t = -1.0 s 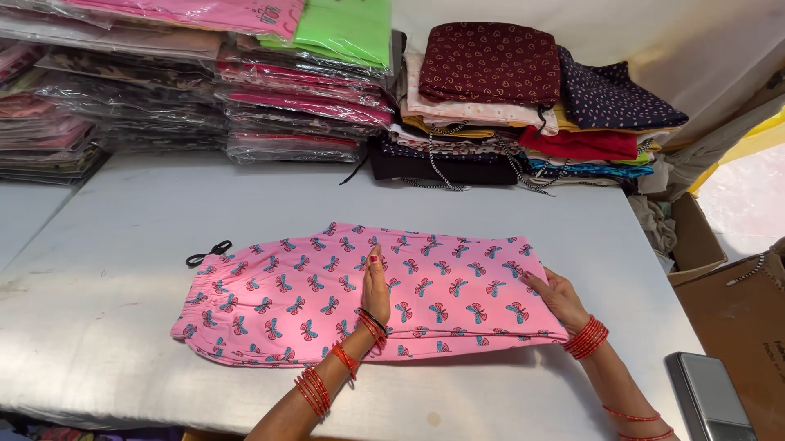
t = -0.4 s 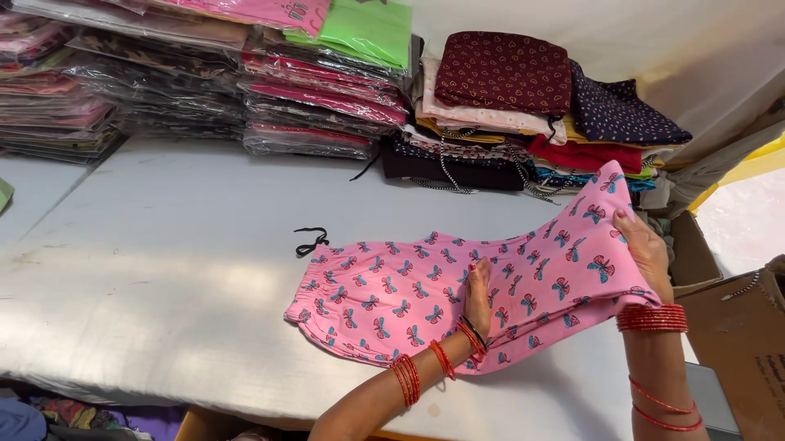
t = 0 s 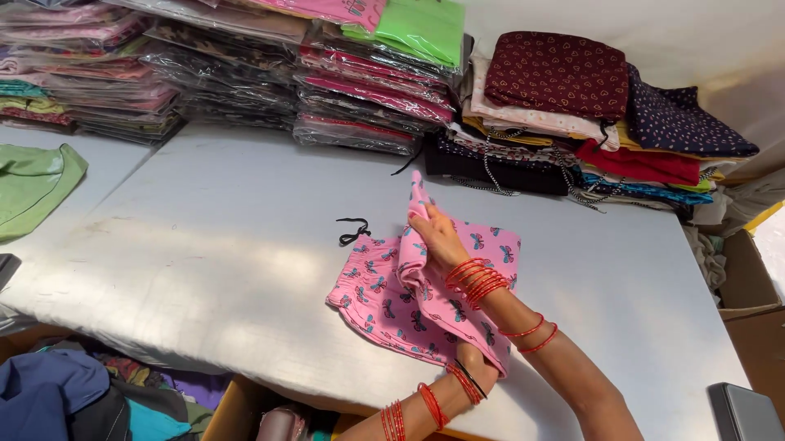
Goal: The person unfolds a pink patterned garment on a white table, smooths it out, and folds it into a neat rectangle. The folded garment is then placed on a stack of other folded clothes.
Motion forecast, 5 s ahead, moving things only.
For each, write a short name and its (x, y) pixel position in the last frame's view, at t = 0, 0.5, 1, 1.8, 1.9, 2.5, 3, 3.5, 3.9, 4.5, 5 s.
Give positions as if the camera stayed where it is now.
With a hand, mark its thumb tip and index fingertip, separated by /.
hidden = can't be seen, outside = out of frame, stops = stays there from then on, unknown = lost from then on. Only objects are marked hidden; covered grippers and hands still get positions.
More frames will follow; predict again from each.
left hand: (470, 317)/(488, 308) (451, 340)/(484, 335) (432, 337)/(454, 337) (380, 238)/(379, 218) (375, 238)/(374, 219) (446, 328)/(445, 298) (386, 347)/(381, 298) (408, 243)/(414, 225) (383, 227)/(380, 207) (353, 250)/(337, 230) (353, 262)/(343, 233)
right hand: (412, 215)/(410, 202) (370, 256)/(378, 237) (403, 248)/(393, 236) (457, 369)/(432, 347) (463, 387)/(438, 363) (433, 287)/(433, 253) (486, 246)/(504, 222) (419, 299)/(421, 258) (382, 381)/(364, 335) (427, 346)/(418, 313) (482, 305)/(495, 274)

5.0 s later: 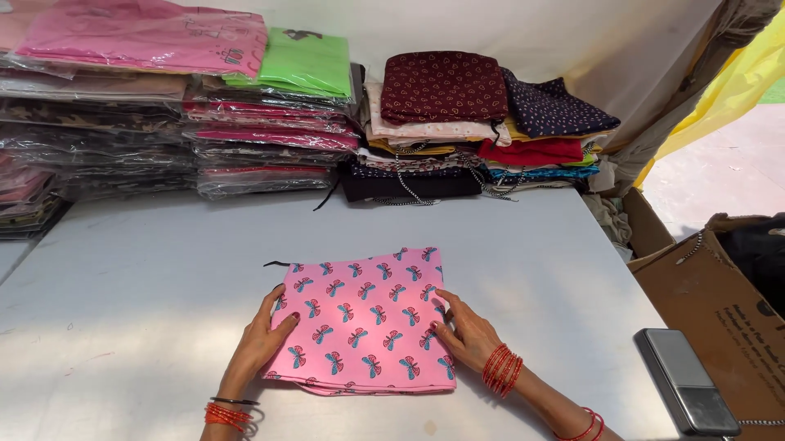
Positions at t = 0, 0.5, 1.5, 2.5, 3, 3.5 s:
pink butterfly-print pants: (362, 323) (358, 325) (445, 239) (429, 96) (435, 93) (436, 94)
left hand: (296, 316)/(280, 287) (290, 322)/(292, 298) (376, 230)/(377, 191) (382, 115)/(378, 92) (428, 264)/(429, 235) (400, 278)/(402, 261)
right hand: (435, 325)/(440, 291) (427, 334)/(432, 301) (520, 252)/(518, 210) (488, 105)/(491, 88) (494, 112)/(496, 90) outside

